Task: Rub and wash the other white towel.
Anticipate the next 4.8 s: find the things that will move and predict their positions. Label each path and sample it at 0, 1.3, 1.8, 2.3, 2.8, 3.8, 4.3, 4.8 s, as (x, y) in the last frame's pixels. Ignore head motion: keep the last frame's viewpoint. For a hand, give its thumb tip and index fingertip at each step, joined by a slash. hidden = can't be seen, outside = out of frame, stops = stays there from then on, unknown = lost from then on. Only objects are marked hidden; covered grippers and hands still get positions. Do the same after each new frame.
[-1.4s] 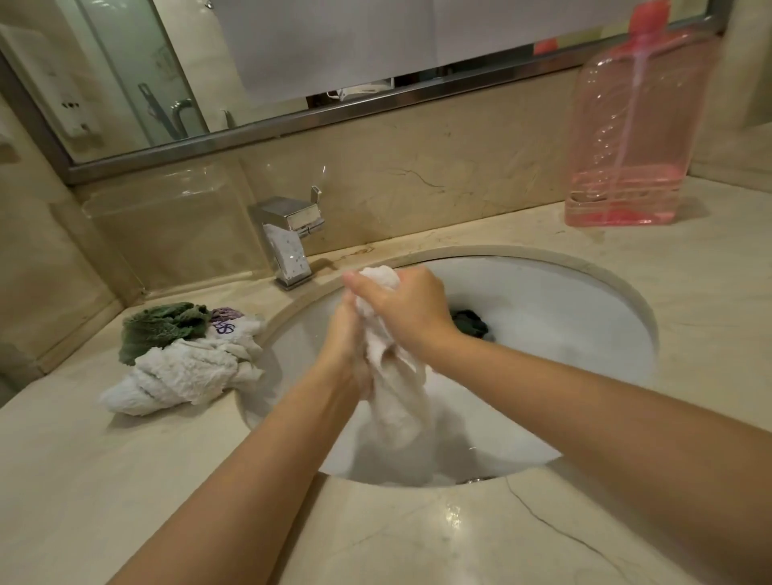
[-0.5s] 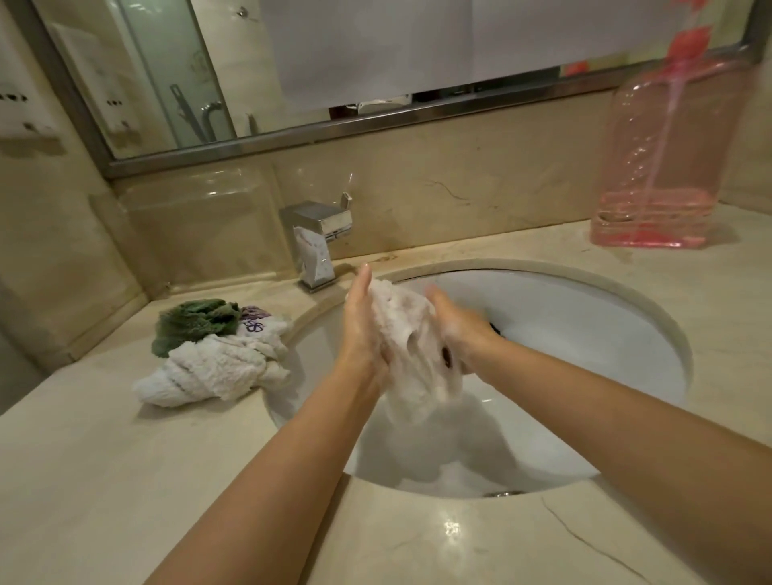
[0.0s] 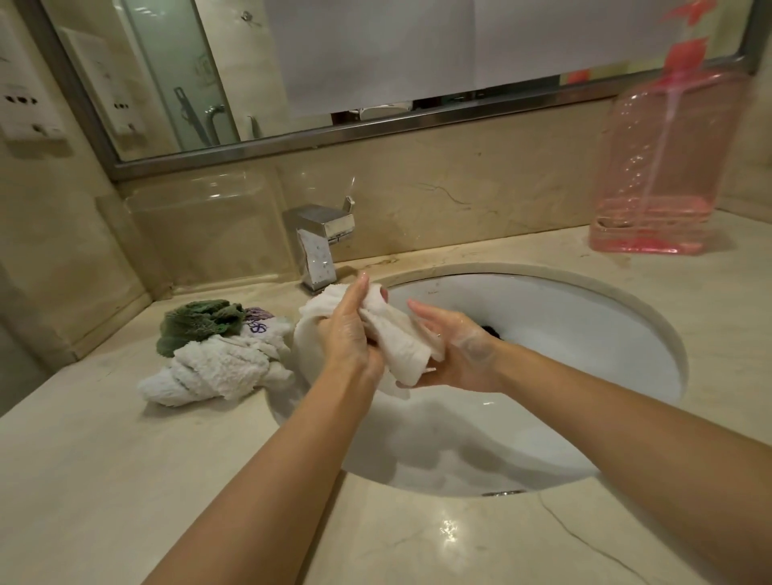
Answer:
white towel: (386, 334) hidden (431, 350) (367, 338) (349, 326) (410, 356) (445, 354) (397, 330)

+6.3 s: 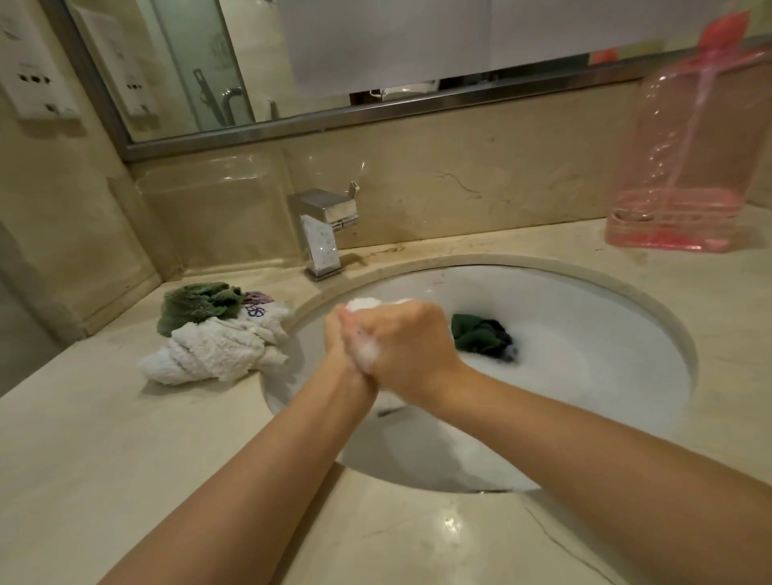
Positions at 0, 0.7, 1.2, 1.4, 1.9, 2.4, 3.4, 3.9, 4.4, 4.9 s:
white towel: (365, 309) (385, 315) (390, 289) (361, 291) (336, 321) (392, 322) (462, 312) (433, 298) (468, 344) (425, 355)
left hand: (351, 305)/(382, 318) (371, 274)/(369, 279) (387, 279)/(376, 277) (401, 262)/(391, 274) (380, 285)/(387, 286) (409, 257)/(406, 285) (458, 327)/(403, 286) (444, 343)/(435, 308) (444, 326)/(448, 301) (420, 369)/(408, 353)
right hand: (353, 296)/(362, 336) (412, 277)/(401, 331) (443, 265)/(440, 275) (435, 252)/(429, 267) (376, 304)/(372, 320) (433, 301)/(437, 316) (442, 265)/(450, 254) (439, 249)/(425, 251) (462, 321)/(413, 363) (437, 385)/(442, 361)

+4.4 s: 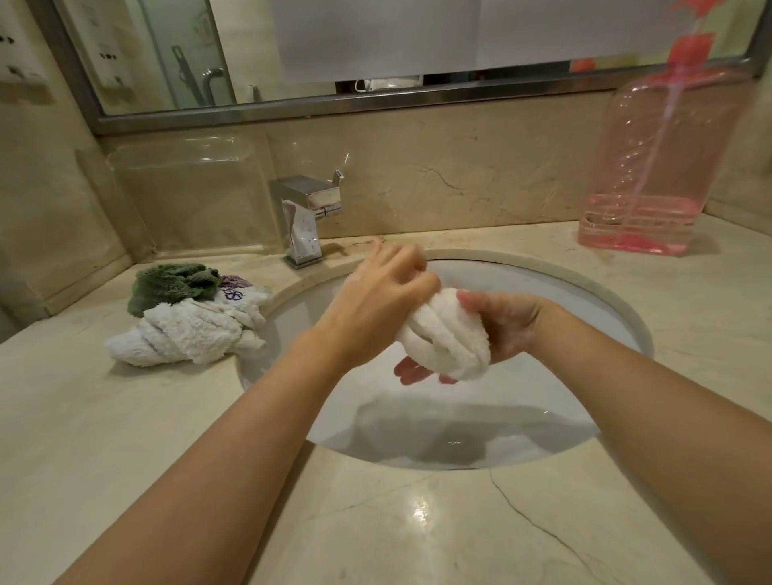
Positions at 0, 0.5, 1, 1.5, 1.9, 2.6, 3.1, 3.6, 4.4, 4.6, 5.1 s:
white towel: (445, 334) (402, 346) (392, 330) (391, 341) (399, 334) (446, 344) (423, 340) (397, 360) (393, 365) (391, 365) (389, 337)
left hand: (422, 317)/(427, 292) (398, 359)/(386, 343) (397, 353)/(396, 344) (403, 360)/(404, 354) (412, 359)/(407, 334) (393, 357)/(440, 270) (398, 332)/(414, 297) (373, 397)/(373, 378) (390, 408)/(386, 398) (389, 415)/(381, 403) (381, 374)/(379, 350)
right hand: (440, 309)/(391, 351) (413, 375)/(419, 351) (412, 310)/(401, 298) (433, 335)/(415, 318) (417, 319)/(403, 301) (410, 352)/(422, 350) (420, 383)/(423, 375) (419, 385)/(415, 342) (400, 349)/(378, 318) (416, 372)/(384, 331) (400, 344)/(398, 313)

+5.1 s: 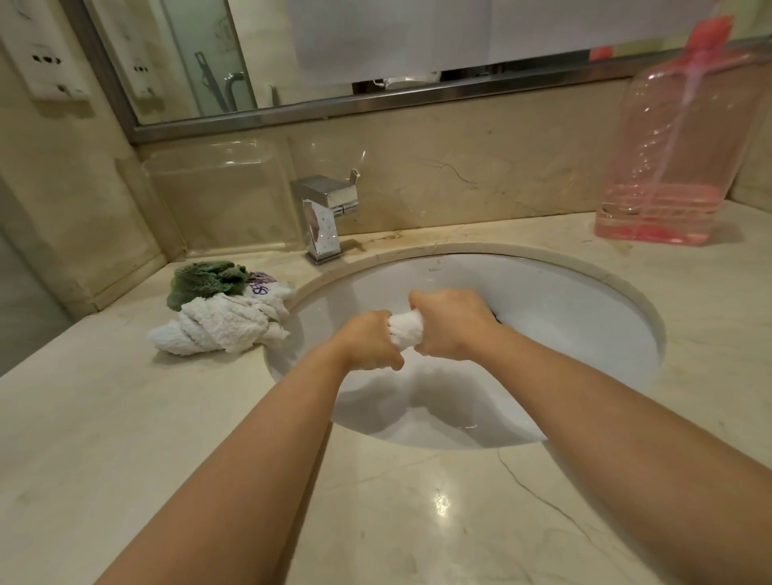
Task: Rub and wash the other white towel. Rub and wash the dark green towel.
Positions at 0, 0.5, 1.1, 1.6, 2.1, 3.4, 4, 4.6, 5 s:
white towel: (405, 329) (370, 292) (226, 332) (189, 347) stops
dark green towel: (496, 318) (496, 318) (496, 318) (496, 318) (460, 316) (439, 318) (445, 383) (455, 317) (454, 322)
left hand: (398, 364)/(396, 341) (350, 306)/(345, 270) (198, 346)/(166, 297) (298, 275)/(323, 253) (397, 324)/(407, 326) (421, 267)/(431, 278) (411, 410)/(412, 398) (429, 249)/(433, 266) (435, 252)/(439, 276)
right hand: (416, 336)/(414, 305) (378, 312)/(385, 259) (291, 326)/(228, 311) (427, 313)/(405, 319) (477, 340)/(471, 328) (435, 280)/(435, 302) (473, 394)/(469, 397) (466, 245)/(456, 257) (488, 246)/(475, 259)

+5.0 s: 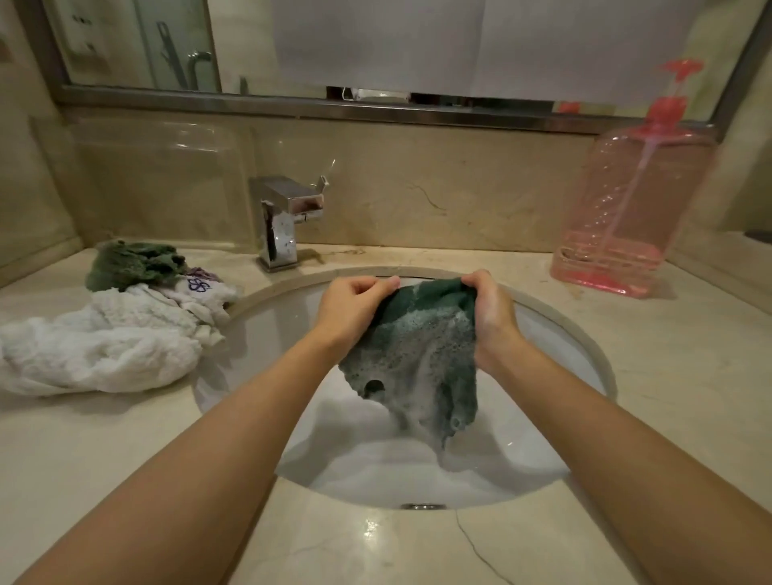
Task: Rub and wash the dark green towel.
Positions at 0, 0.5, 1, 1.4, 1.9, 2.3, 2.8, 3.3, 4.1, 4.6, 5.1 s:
dark green towel: (416, 356) (411, 405) (408, 401) (423, 380) (405, 362) (434, 359) (452, 408) (417, 385) (422, 371) (424, 391) (424, 394)
left hand: (402, 277)/(403, 303) (402, 300)/(430, 308) unknown
right hand: (455, 277)/(441, 289) (394, 272)/(401, 305) (378, 278)/(388, 315) (396, 268)/(404, 305) (389, 293)/(382, 314) (434, 270)/(423, 308) (388, 273)/(399, 318) (405, 281)/(411, 319) (447, 292)/(435, 297) (396, 272)/(397, 312) (392, 272)/(389, 304)

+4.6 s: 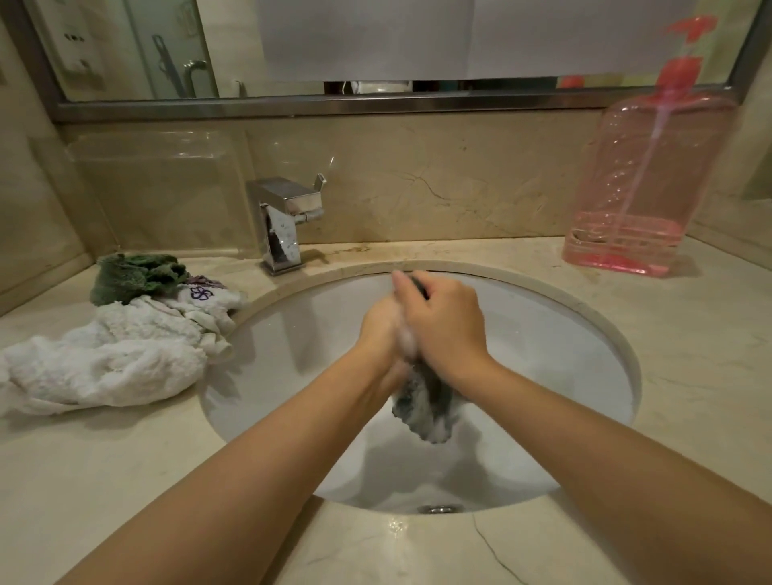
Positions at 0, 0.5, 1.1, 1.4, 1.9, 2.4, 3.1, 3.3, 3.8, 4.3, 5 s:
dark green towel: (425, 392) (422, 393) (423, 369) (411, 371) (420, 348) (428, 383) (410, 400) (425, 374) (433, 355) (429, 364) (417, 403)
left hand: (401, 282)/(428, 293) (396, 288)/(422, 293) (390, 268)/(426, 306) (370, 260)/(400, 300) (386, 265)/(393, 287) (410, 293)/(431, 309) (396, 289)/(416, 307) (414, 265)/(445, 296) (396, 287)/(396, 292) (388, 257)/(387, 295) (404, 277)/(415, 305)
right hand: (398, 267)/(401, 308) (394, 267)/(394, 300) (438, 285)/(430, 284) (388, 296)/(382, 328) (429, 253)/(433, 295) (414, 263)/(413, 312) (382, 273)/(399, 329) (431, 264)/(436, 310) (441, 268)/(425, 294) (410, 268)/(419, 326) (398, 273)/(410, 330)

